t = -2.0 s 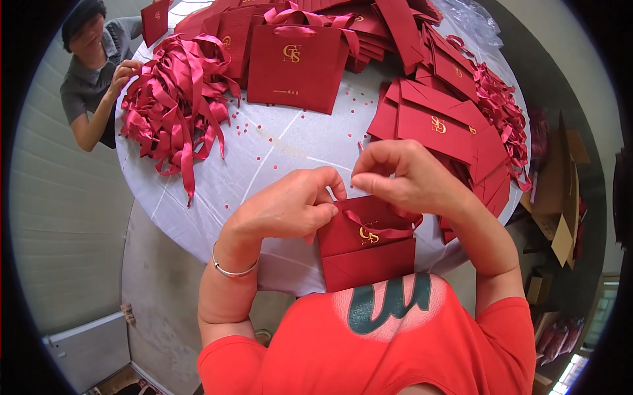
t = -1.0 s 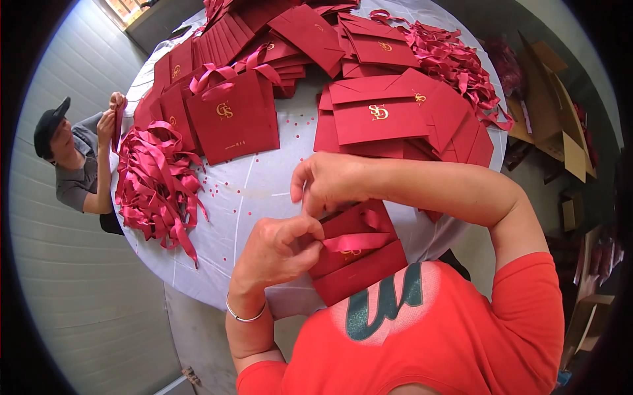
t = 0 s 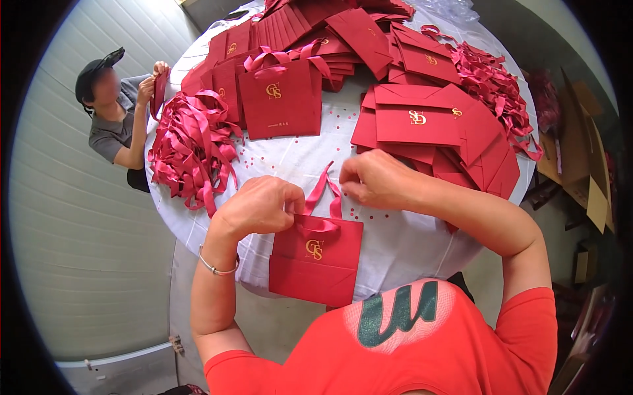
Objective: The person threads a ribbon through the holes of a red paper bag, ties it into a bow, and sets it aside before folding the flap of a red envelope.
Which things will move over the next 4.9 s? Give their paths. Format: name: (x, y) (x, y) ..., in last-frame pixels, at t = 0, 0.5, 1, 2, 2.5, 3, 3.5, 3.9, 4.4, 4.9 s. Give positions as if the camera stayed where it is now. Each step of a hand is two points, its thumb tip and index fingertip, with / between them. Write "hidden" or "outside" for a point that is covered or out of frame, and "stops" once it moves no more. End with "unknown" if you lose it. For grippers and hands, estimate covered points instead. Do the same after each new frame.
pink satin ribbon: (322, 205) (323, 202) (326, 201) (325, 200) (324, 199) (324, 199) (327, 200) (329, 197) (309, 209) (312, 202)
left hand: (285, 215)/(294, 211) (294, 231)/(301, 224) (298, 234)/(302, 228) (301, 234)/(304, 228) (301, 234)/(303, 228) (301, 233)/(303, 227) (323, 261)/(316, 250) (343, 281)/(324, 257) (330, 288)/(313, 260) (337, 277)/(317, 256)
right hand: (347, 192)/(348, 188) (339, 180)/(344, 179) (337, 171)/(335, 158) (343, 165)/(335, 159) (349, 170)/(339, 166) (349, 171)/(344, 168) (346, 172)/(345, 168) (352, 168)/(342, 165) (330, 231)/(328, 220) (319, 215)/(339, 216)

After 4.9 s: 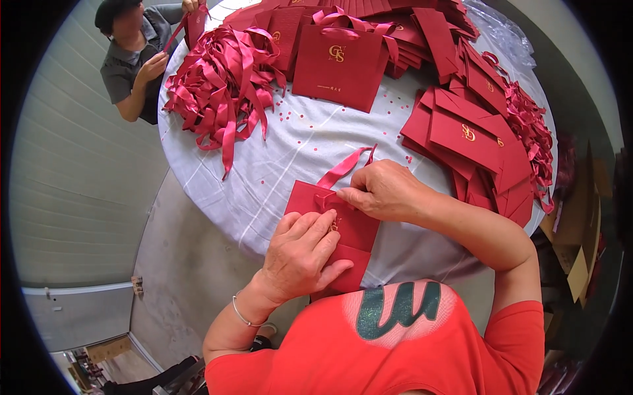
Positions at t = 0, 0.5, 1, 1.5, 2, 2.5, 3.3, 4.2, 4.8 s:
red paper bag with gold logo: (333, 238) (330, 237) (329, 237) (329, 239) (323, 239) (305, 232) (305, 235) (307, 239) (308, 240)
pink satin ribbon: (340, 178) (346, 177) (344, 178) (345, 179) (344, 183) (353, 199) (350, 200) (346, 196) (352, 192)
left hand: (346, 263)/(333, 236) (345, 263)/(330, 237) (340, 264)/(326, 237) (335, 266)/(324, 238) (335, 268)/(315, 242) (318, 248)/(303, 241) (307, 226)/(317, 210) (332, 220)/(298, 223) (340, 235)/(302, 228)
right hand: (345, 194)/(363, 201) (379, 146)/(370, 143) (373, 153)/(370, 148) (379, 155)/(371, 151) (369, 161)/(369, 161) (393, 196)/(391, 195) (388, 188)/(384, 185) (386, 182)/(382, 181) (392, 159)/(389, 158)

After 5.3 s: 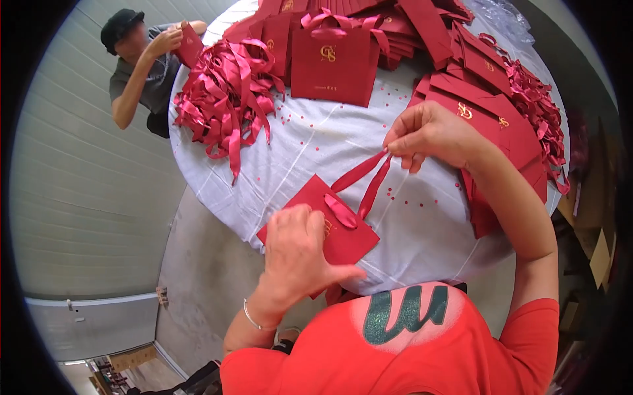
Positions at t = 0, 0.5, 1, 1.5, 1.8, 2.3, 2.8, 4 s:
red paper bag with gold logo: (318, 236) (352, 240) (388, 217) (390, 222) (391, 223) stops
pink satin ribbon: (359, 182) (333, 240) (376, 146) stops
pink satin ribbon: hidden hidden hidden hidden (520, 105) (470, 63) (394, 149) (434, 151)
left hand: (357, 271)/(321, 226) (283, 269)/(280, 242) (332, 216)/(316, 184) (376, 180)/(361, 171) (379, 176)/(366, 167) (398, 157)/(399, 151) (382, 127)/(385, 121) (394, 173)/(398, 167)
right hand: (390, 150)/(387, 149) (437, 185)/(406, 174) (410, 140)/(413, 126) (505, 98)/(506, 93) (523, 108)/(522, 103) (483, 70)/(486, 74) (427, 184)/(429, 177) (449, 172)/(448, 161)

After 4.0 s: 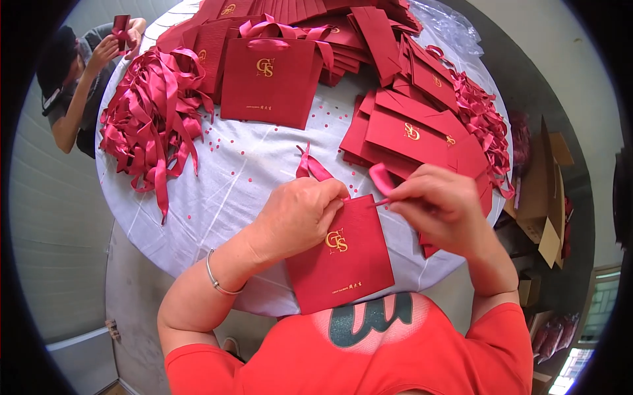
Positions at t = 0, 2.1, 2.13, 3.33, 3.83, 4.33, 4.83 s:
pink satin ribbon: (381, 179) (380, 238) (380, 238) (372, 211) stops
left hand: (336, 202)/(340, 195) (347, 225)/(349, 216) (348, 226)/(350, 217) (355, 230)/(357, 216) stops
right hand: (398, 203)/(398, 192) (362, 209)/(366, 210) (361, 211)/(366, 211) (326, 147)/(331, 150) (327, 167)/(329, 155) (323, 158)/(330, 156) (320, 149)/(326, 150)

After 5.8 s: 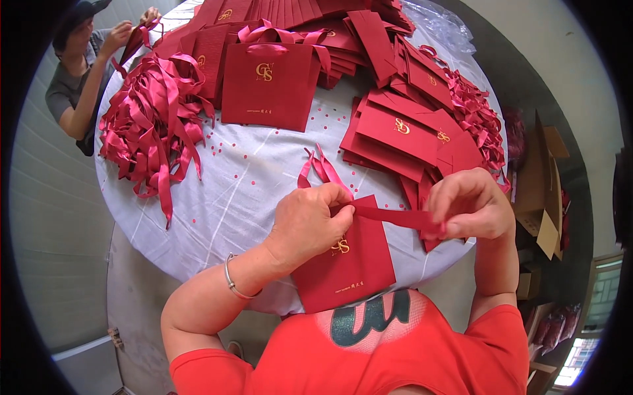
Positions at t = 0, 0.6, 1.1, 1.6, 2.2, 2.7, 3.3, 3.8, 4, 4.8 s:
pink satin ribbon: (393, 216) (401, 198) (348, 194) (347, 190) (347, 194) (347, 193) (342, 188) (370, 232) (377, 235) (353, 251)
left hand: (349, 208)/(343, 204) (344, 203)/(344, 199) (331, 205)/(338, 191) (307, 226)/(320, 216) (310, 225)/(314, 226) (305, 221)/(315, 227) (310, 220)/(320, 220) (313, 231)/(322, 218) (318, 243)/(328, 225) (322, 245)/(328, 239)
right hand: (442, 232)/(434, 213) (444, 216)/(445, 203) (361, 205)/(357, 197) (364, 199)/(358, 193) (349, 234)/(345, 223) (335, 233)/(343, 231) (336, 231)/(339, 228) (342, 198)/(345, 201) (332, 216)/(325, 210) (319, 189)/(319, 172)

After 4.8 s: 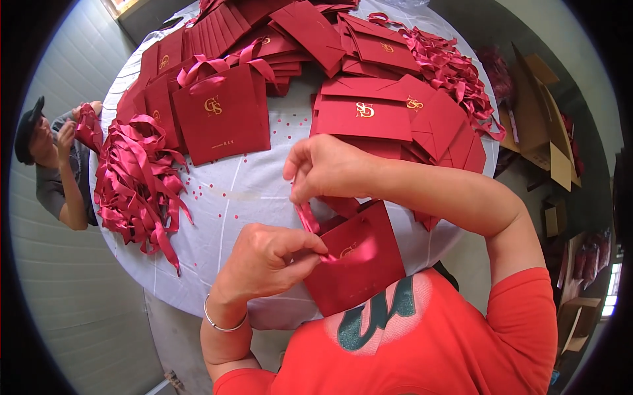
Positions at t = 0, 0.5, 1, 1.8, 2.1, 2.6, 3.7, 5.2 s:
red paper bag with gold logo: (353, 260) (342, 252) (319, 249) (309, 251) (237, 169) (221, 130) stops
pink satin ribbon: (341, 204) (341, 204) (312, 178) (318, 183) (219, 140) (194, 99) (188, 103) (188, 103)
pink satin ribbon: (346, 254) (329, 221) (312, 212) (304, 218) (156, 151) (208, 97) stops
flat folded red paper bag: (364, 109) (364, 109) (364, 109) (364, 109) (364, 109) (364, 109) (362, 102) (333, 160)
left hand: (315, 256)/(318, 249) (305, 238)/(297, 223) (278, 204)/(264, 206) (278, 191)/(285, 186) (148, 183)/(173, 153) (189, 162)/(188, 155) (237, 178)/(224, 158) (305, 227)/(301, 207)
right hand: (299, 201)/(296, 183) (303, 155)/(309, 142) (343, 215)/(349, 192) (333, 220)/(322, 206) (285, 122)/(266, 107) (237, 93)/(239, 78) (358, 135)/(360, 119) (375, 156)/(360, 134)

